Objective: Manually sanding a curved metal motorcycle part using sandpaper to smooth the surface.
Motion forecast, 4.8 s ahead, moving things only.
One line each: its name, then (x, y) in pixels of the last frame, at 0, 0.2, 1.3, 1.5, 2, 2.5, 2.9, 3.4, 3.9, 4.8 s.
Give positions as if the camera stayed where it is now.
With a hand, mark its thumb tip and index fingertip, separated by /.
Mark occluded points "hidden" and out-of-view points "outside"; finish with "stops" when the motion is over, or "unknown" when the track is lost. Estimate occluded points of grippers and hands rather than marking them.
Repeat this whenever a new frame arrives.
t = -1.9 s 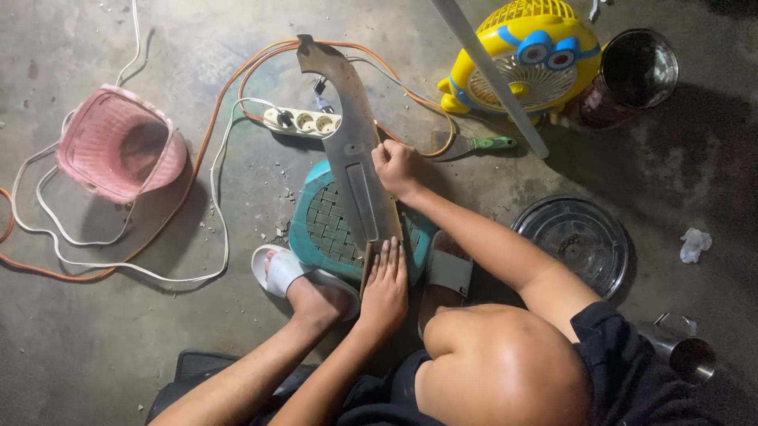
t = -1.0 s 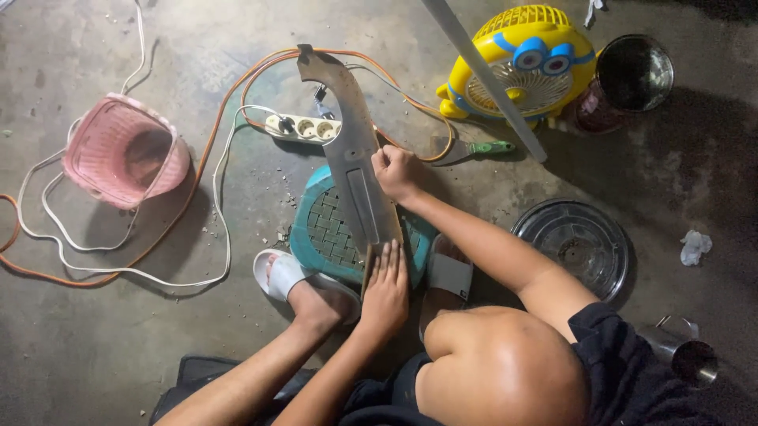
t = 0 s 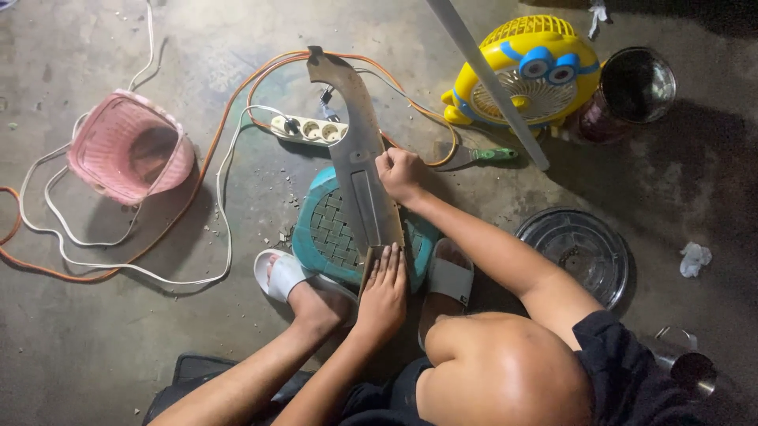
curved gray metal motorcycle part: (362, 166) (364, 152) (360, 154) (359, 154) (368, 146) (367, 148) (363, 143) (365, 142) (360, 145) (361, 150)
folded brown sandpaper: (380, 265) (368, 238) (372, 250) (371, 233) (378, 223) (376, 205) (364, 261) (369, 199) (369, 242) (371, 233)
left hand: (397, 289)/(400, 248) (385, 264)/(388, 225) (389, 275)/(392, 238) (387, 259)/(391, 222) (394, 247)/(395, 214) (394, 227)/(395, 199) (383, 279)/(379, 252) (389, 221)/(387, 190) (385, 263)/(388, 233) (392, 255)/(392, 222)
right hand: (384, 151)/(390, 168) (389, 142)/(392, 159) (386, 141)/(388, 158) (385, 140)/(388, 157) (393, 133)/(400, 150) (393, 132)/(401, 150) (391, 128)/(397, 144) (392, 128)/(398, 143) (388, 131)/(395, 148) (388, 137)/(392, 155)

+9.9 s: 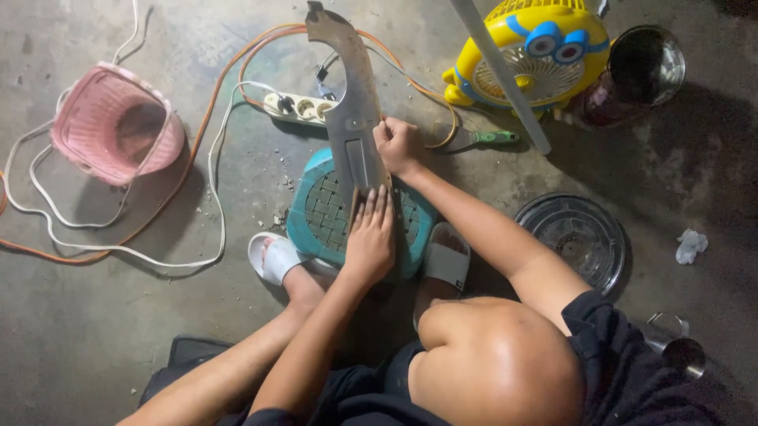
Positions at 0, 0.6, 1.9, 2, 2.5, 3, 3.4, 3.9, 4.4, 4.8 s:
folded brown sandpaper: (371, 207) (370, 214) (369, 244) (371, 231) (371, 241) (380, 241) (372, 192) (371, 194) (370, 189) (375, 243)
left hand: (388, 238)/(388, 199) (388, 242)/(389, 203) (389, 269)/(390, 230) (389, 257)/(390, 218) (391, 265)/(391, 226) (399, 263)/(397, 225) (396, 221)/(393, 181) (395, 220)/(389, 184) (395, 214)/(388, 180) (394, 264)/(391, 228)

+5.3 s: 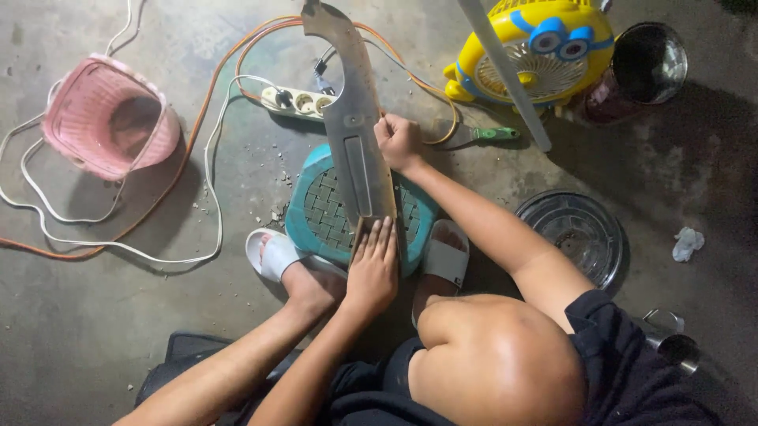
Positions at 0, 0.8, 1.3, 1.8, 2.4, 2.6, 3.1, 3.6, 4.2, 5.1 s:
folded brown sandpaper: (373, 237) (369, 187) (367, 175) (363, 167) (366, 175) (371, 214) (369, 197) (365, 209) (350, 208) (357, 198)
left hand: (393, 259)/(394, 223) (393, 218)/(388, 177) (392, 209)/(386, 166) (393, 192)/(381, 156) (391, 202)/(381, 164) (392, 239)/(387, 198) (389, 224)/(386, 183) (391, 231)/(383, 194) (370, 235)/(368, 196) (377, 226)/(379, 187)

